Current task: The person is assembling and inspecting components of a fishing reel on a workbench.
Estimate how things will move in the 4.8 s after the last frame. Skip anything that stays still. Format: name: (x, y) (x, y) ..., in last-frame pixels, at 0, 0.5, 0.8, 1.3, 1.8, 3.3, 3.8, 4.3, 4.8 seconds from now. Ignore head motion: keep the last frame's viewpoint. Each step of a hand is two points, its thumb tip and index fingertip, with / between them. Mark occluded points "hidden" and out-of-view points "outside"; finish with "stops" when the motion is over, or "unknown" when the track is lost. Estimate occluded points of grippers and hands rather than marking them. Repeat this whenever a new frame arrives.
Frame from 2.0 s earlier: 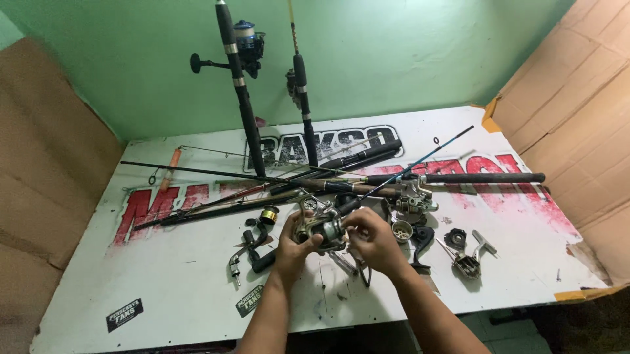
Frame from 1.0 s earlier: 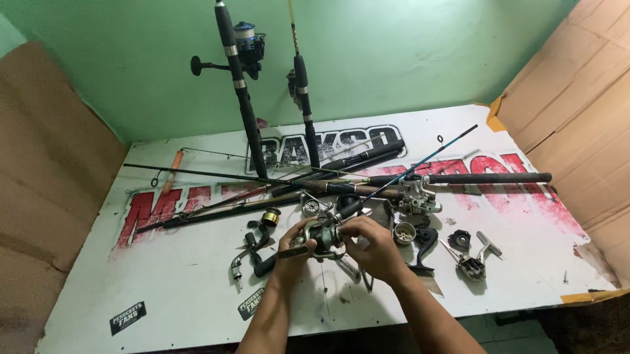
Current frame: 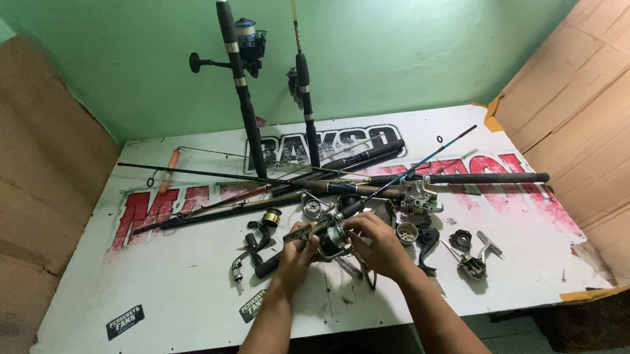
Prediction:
left hand: (317, 233)/(321, 229) (316, 229)/(323, 234) (332, 241)/(323, 227) (312, 230)/(317, 224) (318, 225)/(333, 247) (299, 225)/(318, 220) (324, 252)/(321, 219) (319, 240)/(314, 219) (320, 244)/(318, 223)

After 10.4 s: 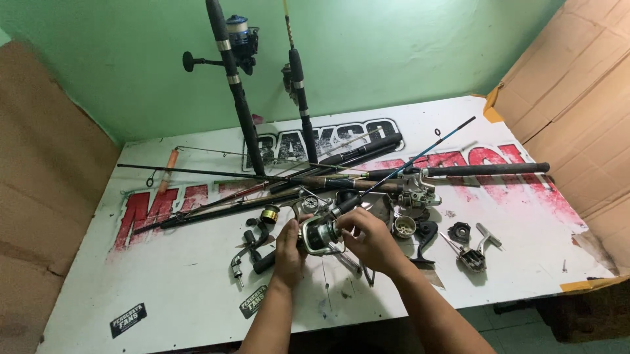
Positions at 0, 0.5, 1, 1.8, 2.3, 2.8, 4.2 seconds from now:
left hand: (291, 221)/(310, 215) (297, 223)/(309, 214) (301, 225)/(310, 218) (301, 226)/(310, 220) (295, 223)/(309, 218) (303, 228)/(312, 222) (293, 225)/(307, 219)

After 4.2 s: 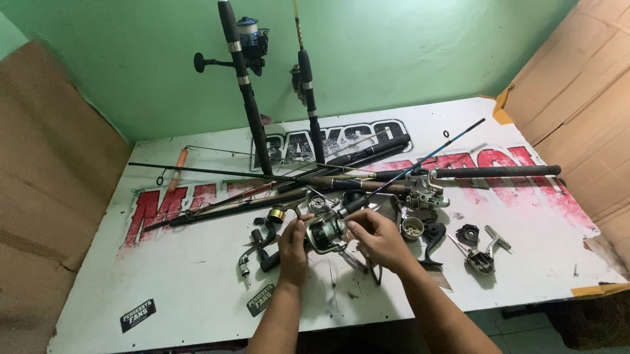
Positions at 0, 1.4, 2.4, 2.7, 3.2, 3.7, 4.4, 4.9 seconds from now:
silver spinning reel body: (313, 233) (314, 232) (304, 228) (311, 230) (317, 232) (323, 231) (329, 231) (322, 231)
black and silver reel spool: (333, 229) (334, 230) (321, 222) (328, 226) (337, 226) (343, 224) stops
left hand: (298, 222)/(312, 216) (329, 238)/(318, 216) (311, 231)/(301, 214) (327, 242)/(308, 216) (333, 244)/(315, 216) (344, 241)/(324, 217) (345, 242)/(328, 220) (338, 244)/(324, 220)
right hand: (351, 227)/(345, 222) (345, 234)/(345, 224) (366, 243)/(362, 234) (353, 232)/(352, 219) (336, 238)/(338, 217) (341, 228)/(343, 216) stops

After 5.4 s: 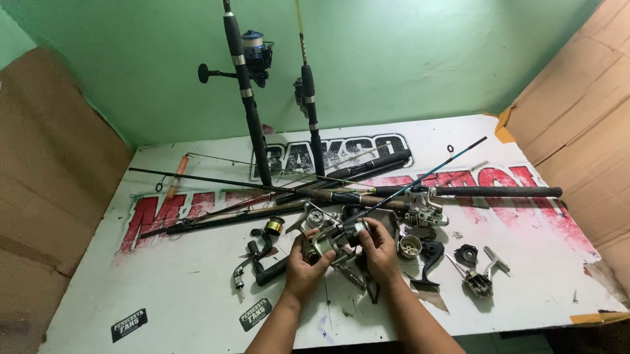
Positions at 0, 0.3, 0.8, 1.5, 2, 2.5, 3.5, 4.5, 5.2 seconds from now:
silver spinning reel body: (318, 246) (319, 242) (303, 239) (314, 242) (320, 239) (321, 244) (330, 241) (318, 244) (317, 242)
black and silver reel spool: (355, 233) (357, 232) (367, 225) (362, 229) (364, 231) (357, 241) (373, 234) stops
left hand: (332, 255)/(318, 232) (333, 254)/(319, 231) (317, 248)/(298, 235) (340, 251)/(309, 230) (332, 252)/(310, 234) (336, 254)/(317, 232) (336, 252)/(322, 229) (293, 233)/(295, 222) (316, 239)/(306, 224)
right hand: (360, 233)/(358, 221) (357, 234)/(357, 219) (363, 237)/(373, 213) (358, 238)/(368, 213) (372, 241)/(367, 217) (341, 257)/(347, 227) (366, 232)/(362, 211) (350, 228)/(366, 209) (361, 223)/(361, 217)

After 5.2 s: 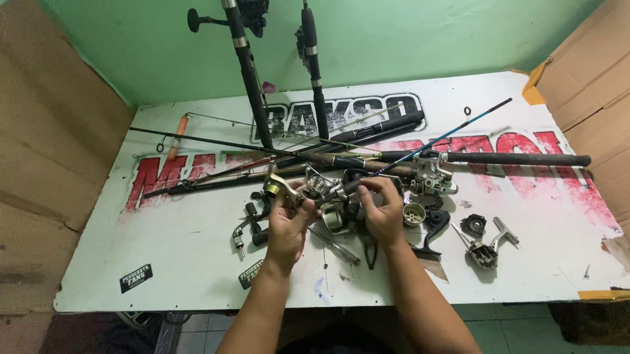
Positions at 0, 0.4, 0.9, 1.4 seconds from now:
silver spinning reel body: (311, 205) (327, 210) stops
left hand: (310, 201)/(301, 185) (337, 221)/(325, 195) (331, 217)/(322, 196) (329, 219)/(324, 198)
right hand: (359, 187)/(359, 181) (349, 200)/(350, 194) (353, 198)/(351, 196) (355, 199)/(353, 194)

